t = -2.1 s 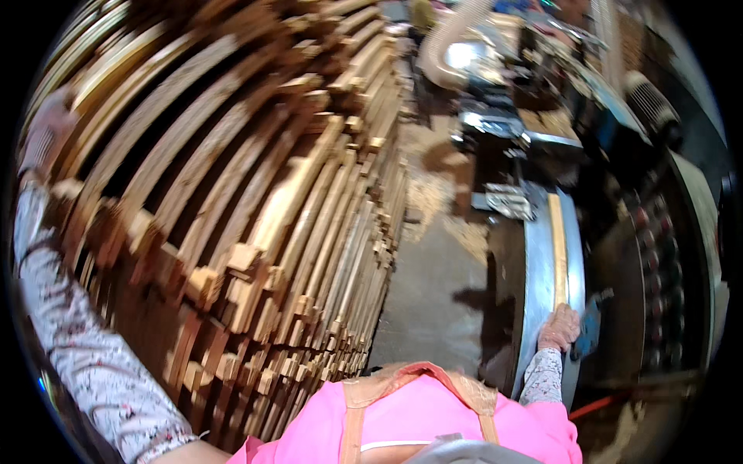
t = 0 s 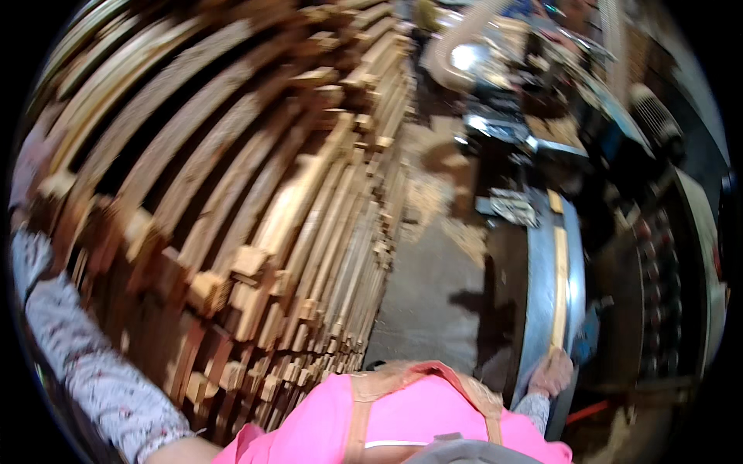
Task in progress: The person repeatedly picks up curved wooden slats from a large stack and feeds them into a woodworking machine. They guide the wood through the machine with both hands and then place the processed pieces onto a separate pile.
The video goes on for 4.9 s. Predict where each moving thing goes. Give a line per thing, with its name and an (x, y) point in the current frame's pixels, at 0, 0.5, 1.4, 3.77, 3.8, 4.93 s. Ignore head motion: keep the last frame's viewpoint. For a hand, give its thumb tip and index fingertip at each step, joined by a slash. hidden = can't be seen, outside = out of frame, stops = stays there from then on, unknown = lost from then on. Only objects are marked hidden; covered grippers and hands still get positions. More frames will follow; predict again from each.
curved wooden slat: (560, 290) (557, 221) hidden hidden hidden hidden
left hand: (49, 140)/(51, 109) (32, 206)/(29, 171) (45, 147)/(36, 137) (51, 140)/(48, 117) (48, 144)/(47, 119) (480, 225)/(472, 220)
right hand: (549, 355)/(559, 348) (547, 251)/(554, 244) (551, 312)/(562, 294) (557, 260)/(556, 255) (558, 251)/(557, 247) (499, 212)/(485, 222)

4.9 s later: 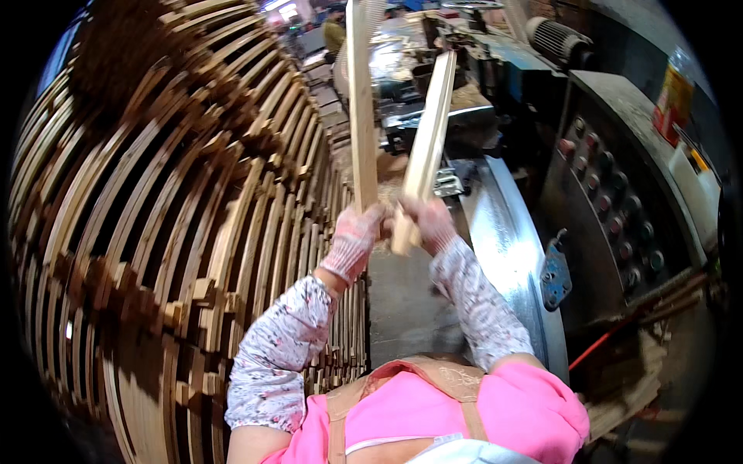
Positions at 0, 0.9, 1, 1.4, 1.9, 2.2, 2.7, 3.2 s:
curved wooden slat: (427, 145) (485, 153) (481, 172) (498, 220) (418, 173) (418, 173) hidden hidden
curved wooden slat: (362, 116) (356, 190) (354, 193) (358, 206) (360, 172) (467, 177) (495, 182) hidden
left hand: (379, 206)/(375, 205) (379, 266)/(377, 267) (380, 267)/(379, 268) (380, 282)/(379, 284) (382, 259)/(380, 249) (263, 93)/(245, 77) (125, 143)/(114, 138) (133, 138)/(128, 133)
right hand: (401, 190)/(395, 203) (507, 227)/(521, 207) (513, 255)/(524, 236) (523, 301)/(528, 287) (411, 211)/(409, 203) (489, 247)/(492, 226) (507, 221)/(506, 215) (210, 56)/(199, 17)

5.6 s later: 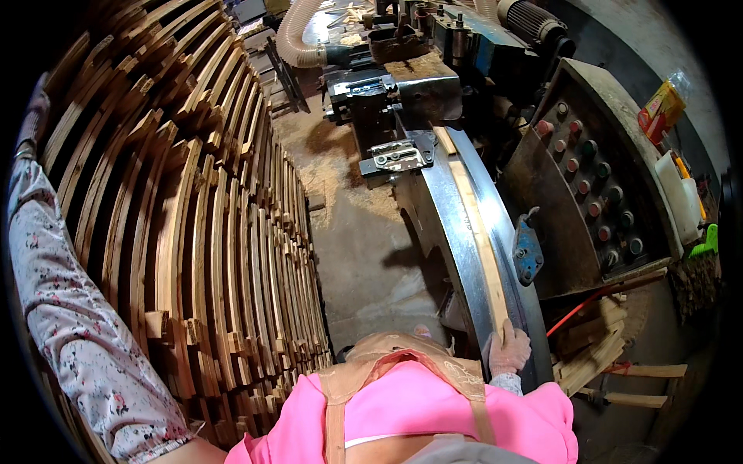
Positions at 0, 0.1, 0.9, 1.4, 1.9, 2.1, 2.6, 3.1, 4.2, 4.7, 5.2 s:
curved wooden slat: hidden hidden hidden (29, 174) hidden (35, 167) (231, 95) (467, 238) (450, 138) hidden hidden
curved wooden slat: hidden hidden hidden (64, 155) (55, 155) (60, 153) (133, 122) (165, 85) (156, 77) (458, 229) (464, 196)
curved wooden slat: hidden hidden hidden hidden hidden hidden (133, 99) (134, 42) (140, 28) (125, 36) (98, 55)
right hand: (496, 336)/(508, 323) (500, 321)/(510, 308) (412, 156)/(417, 123) (248, 144)/(229, 56) (181, 114)/(175, 85) (201, 125)/(180, 102) (352, 148)/(344, 105) (489, 308)/(506, 292) (228, 100)/(236, 73) (486, 297)/(496, 276) (485, 257)/(488, 243)

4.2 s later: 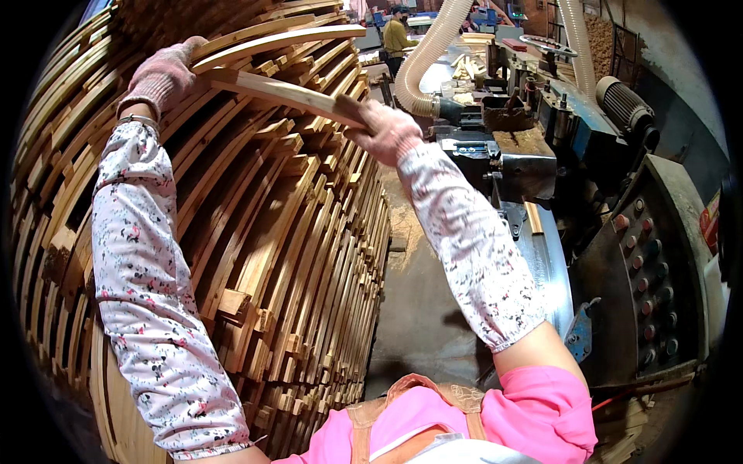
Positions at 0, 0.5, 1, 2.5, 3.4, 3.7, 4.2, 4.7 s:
curved wooden slat: (284, 94) (521, 301) (534, 271) hidden hidden hidden hidden hidden
curved wooden slat: (273, 42) (264, 48) (247, 61) (520, 206) (538, 230) hidden hidden hidden
pair of curved wooden slats: hidden hidden hidden hidden (253, 74) (297, 162) (544, 324) (553, 221)
left hand: (183, 79)/(200, 49) outside outside (415, 166)/(408, 128) (209, 104)/(207, 91) (460, 206)/(450, 197) (438, 149)/(453, 124) (161, 73)/(153, 39)
right hand: (349, 137)/(359, 114) (528, 371)/(543, 353) (539, 333)/(545, 320) (528, 269)/(535, 260) (527, 256)/(537, 244) (498, 246)/(524, 181) (524, 388)/(551, 372) (546, 279)/(563, 263)

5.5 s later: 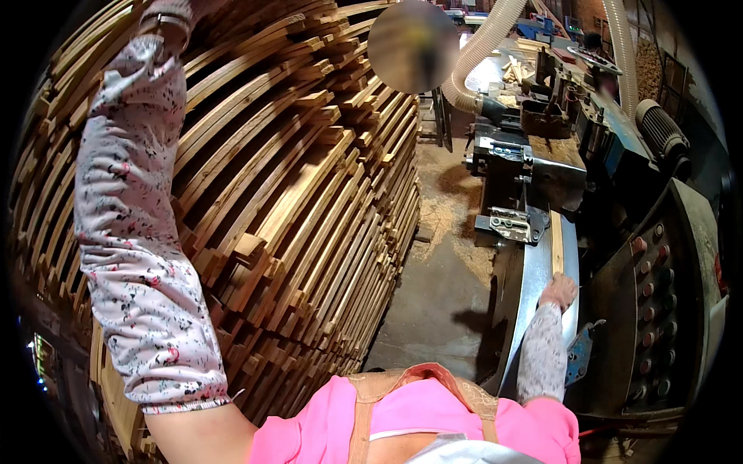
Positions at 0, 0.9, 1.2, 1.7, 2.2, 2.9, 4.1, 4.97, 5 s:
curved wooden slat: hidden (548, 309) (557, 235) (552, 219) hidden hidden hidden hidden hidden
pair of curved wooden slats: hidden (463, 256) (453, 229) (532, 298) (565, 219) (553, 278) hidden hidden hidden
pair of curved wooden slats: hidden hidden hidden hidden hidden hidden (574, 266) (559, 268) (558, 264)
left hand: outside (482, 216)/(479, 215) (465, 191)/(459, 192) (515, 256)/(508, 236) (411, 106)/(405, 83) (260, 84)/(261, 78) (381, 75)/(392, 44) (271, 60)/(272, 47) (292, 56)/(295, 40)
right hand: (553, 282)/(554, 281) (528, 372)/(536, 362) (551, 254)/(554, 248) (508, 386)/(529, 370) (551, 285)/(569, 272) (536, 344)/(549, 332) (547, 338)/(566, 326) (537, 334)/(550, 322) (540, 324)/(552, 312)

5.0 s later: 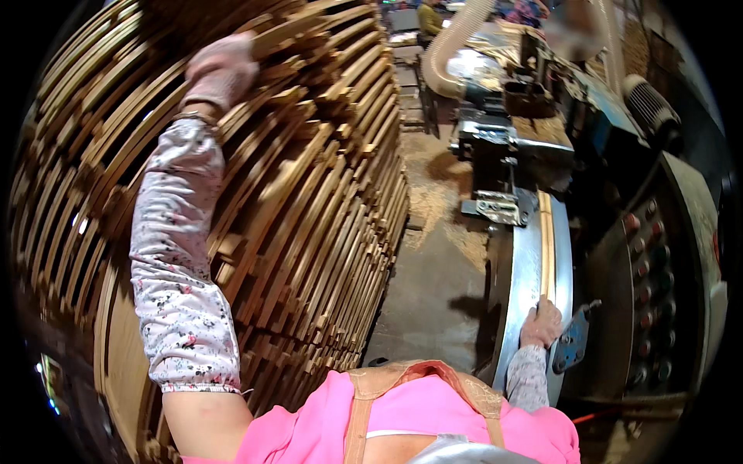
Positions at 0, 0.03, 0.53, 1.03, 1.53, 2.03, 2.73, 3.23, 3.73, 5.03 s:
pair of curved wooden slats: (547, 247) (546, 243) (547, 227) hidden hidden hidden hidden hidden hidden hidden
pair of curved wooden slats: (279, 37) (289, 31) (467, 175) (552, 252) (539, 254) (542, 240) (548, 208) hidden hidden hidden
pair of curved wooden slats: hidden hidden hidden hidden hidden (245, 50) (518, 272) (549, 195) (536, 308) hidden
left hand: (236, 65)/(236, 52) (255, 59)/(256, 43) (496, 278)/(505, 270) (350, 105)/(359, 70) (209, 75)/(202, 76) (204, 75)/(201, 77) (476, 208)/(505, 192) (258, 9)/outside (157, 84)/(154, 79) (461, 206)/(483, 189)
right hand: (531, 316)/(542, 303) (533, 306)/(544, 292) (496, 320)/(524, 280) (531, 328)/(551, 317) (529, 327)/(547, 312) (531, 302)/(543, 290) (504, 367)/(531, 347) (542, 260)/(558, 249) (515, 382)/(532, 371) (511, 394)/(533, 384)

